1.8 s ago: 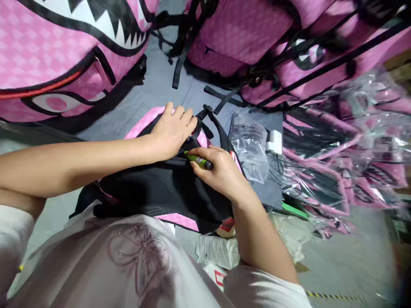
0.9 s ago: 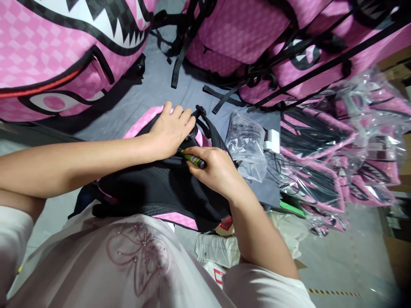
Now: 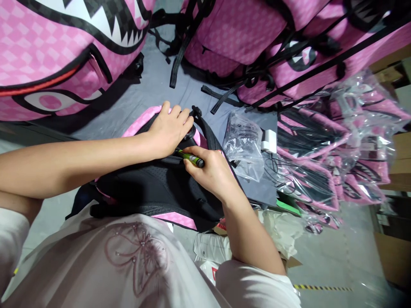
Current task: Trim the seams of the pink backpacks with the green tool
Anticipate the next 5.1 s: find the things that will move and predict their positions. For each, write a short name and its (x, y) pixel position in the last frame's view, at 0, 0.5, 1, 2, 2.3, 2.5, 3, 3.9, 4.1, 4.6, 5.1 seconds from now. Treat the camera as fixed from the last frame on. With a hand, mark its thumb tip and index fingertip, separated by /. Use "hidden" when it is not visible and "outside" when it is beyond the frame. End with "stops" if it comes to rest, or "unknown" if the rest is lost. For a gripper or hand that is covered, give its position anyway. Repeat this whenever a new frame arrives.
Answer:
green pen-shaped trimming tool: (191, 158) (192, 159) (189, 159) (186, 168) (189, 166) (181, 160) (169, 152) stops
pink shark backpack: (164, 180) (166, 179) (166, 181) (184, 188) (187, 187) (188, 186) (184, 182) (180, 181) stops
left hand: (178, 137)/(193, 119) (178, 139)/(193, 117) (177, 139)/(192, 118) (152, 144)/(188, 115) (151, 141)/(186, 116) (152, 140)/(180, 106) (150, 138)/(171, 104) stops
right hand: (187, 159)/(179, 151) (188, 159)/(182, 152) (187, 161)/(179, 152) (182, 170)/(176, 160) (185, 167)/(177, 158) (178, 163)/(170, 155) (166, 155)/(159, 147) stops

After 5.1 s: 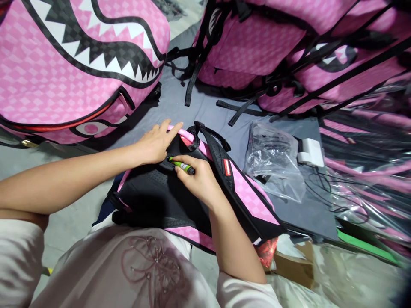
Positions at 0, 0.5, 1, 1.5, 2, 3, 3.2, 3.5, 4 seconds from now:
green pen-shaped trimming tool: (182, 166) (181, 165) (280, 202) (274, 174) (307, 197) (200, 170) (181, 165) (171, 158) (236, 163)
pink shark backpack: (193, 195) (191, 194) (184, 190) (184, 189) (186, 191) (181, 198) (179, 196) (178, 194) (185, 197)
left hand: (163, 152)/(181, 124) (163, 151)/(182, 123) (166, 144)/(187, 119) (165, 146)/(177, 120) (168, 146)/(178, 120) (163, 169)/(153, 135) (162, 168)/(153, 135) (163, 167)/(153, 134) (160, 163)/(143, 132)
right hand: (178, 168)/(171, 161) (176, 166)/(171, 159) (262, 173)/(252, 163) (262, 175)/(271, 176) (292, 194)/(292, 193) unknown

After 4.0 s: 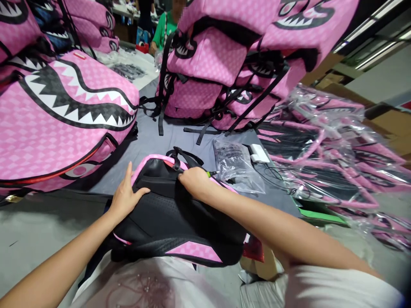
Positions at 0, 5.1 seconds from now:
green pen-shaped trimming tool: (207, 175) (267, 167)
pink shark backpack: (177, 214) (184, 174)
clear plastic bag of small parts: (236, 166) (245, 161)
left hand: (149, 188)/(130, 164) (159, 182)/(147, 173)
right hand: (185, 181)/(182, 186) (265, 168)/(263, 164)

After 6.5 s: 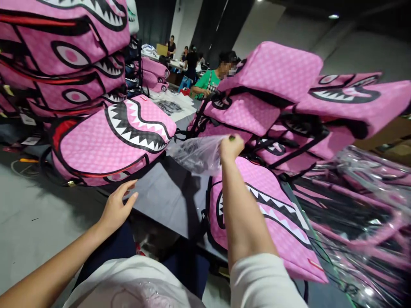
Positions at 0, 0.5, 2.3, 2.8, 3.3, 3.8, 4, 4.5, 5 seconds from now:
green pen-shaped trimming tool: (231, 139) (188, 197) (204, 268) (196, 258) (190, 260) (182, 279) (190, 280) (217, 212) (215, 225)
pink shark backpack: (114, 139) (118, 138) (148, 208) (141, 174) (151, 156) (124, 189) (134, 204) (145, 207) (141, 202)
clear plastic bag of small parts: (196, 154) (189, 167) (192, 155) stops
left hand: (137, 193)/(137, 181) (118, 173)/(119, 157) (96, 223)/(105, 221) unknown
right hand: (228, 139)/(225, 137) (185, 197)/(191, 186) (198, 254)/(200, 240) (181, 232)/(179, 223) (179, 242)/(188, 234) (173, 246)/(179, 231) (174, 243)/(176, 231) (233, 216)/(217, 202) (211, 214)/(209, 219)

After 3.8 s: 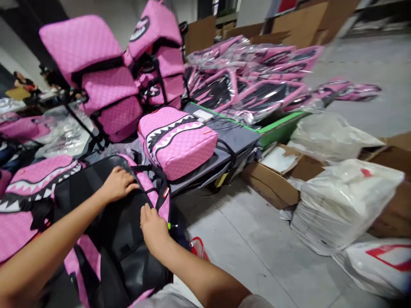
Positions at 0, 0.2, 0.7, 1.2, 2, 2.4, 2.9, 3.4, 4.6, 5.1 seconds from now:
green pen-shaped trimming tool: (169, 226) (171, 221) (128, 170) (143, 177) (139, 179) (140, 177) (141, 176) (141, 174) (151, 201) (137, 199)
pink shark backpack: (109, 231) (114, 227) (102, 222) (90, 213) (90, 204) (91, 203) (89, 202) (90, 208) (71, 245) (89, 256)
left hand: (138, 182)/(129, 181) (124, 171)/(116, 169) (135, 195)/(132, 183) (131, 191)/(129, 189) (133, 189)/(132, 188) (133, 188)/(132, 188) (132, 188)/(131, 188) (133, 188)/(130, 187) (86, 194)/(69, 206) (91, 204)/(90, 200)
right hand: (145, 219)/(142, 205) (144, 216)/(141, 208) (126, 162)/(129, 164) (134, 174)/(142, 178) (130, 179)/(137, 182) (130, 177)/(137, 182) (132, 176)/(138, 182) (132, 176)/(138, 182) (145, 201)/(137, 200) (135, 198)/(128, 201)

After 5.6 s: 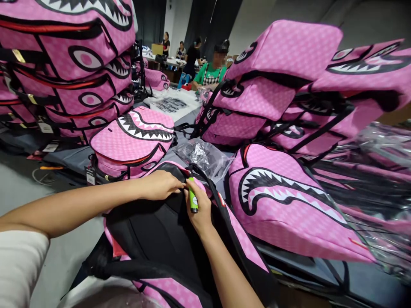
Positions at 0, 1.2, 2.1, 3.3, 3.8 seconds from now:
green pen-shaped trimming tool: (193, 195) (193, 212) (197, 207) (190, 202) (194, 203)
pink shark backpack: (177, 240) (160, 241) (157, 232) (159, 227) (159, 227)
left hand: (178, 191)/(180, 191) (175, 195)/(193, 172) (181, 192)/(191, 173) (181, 190)/(188, 176) (181, 189)/(187, 176)
right hand: (187, 191)/(185, 180) (185, 210)/(187, 197) (189, 208)/(184, 203) (188, 205)/(177, 201) (188, 206)/(178, 200)

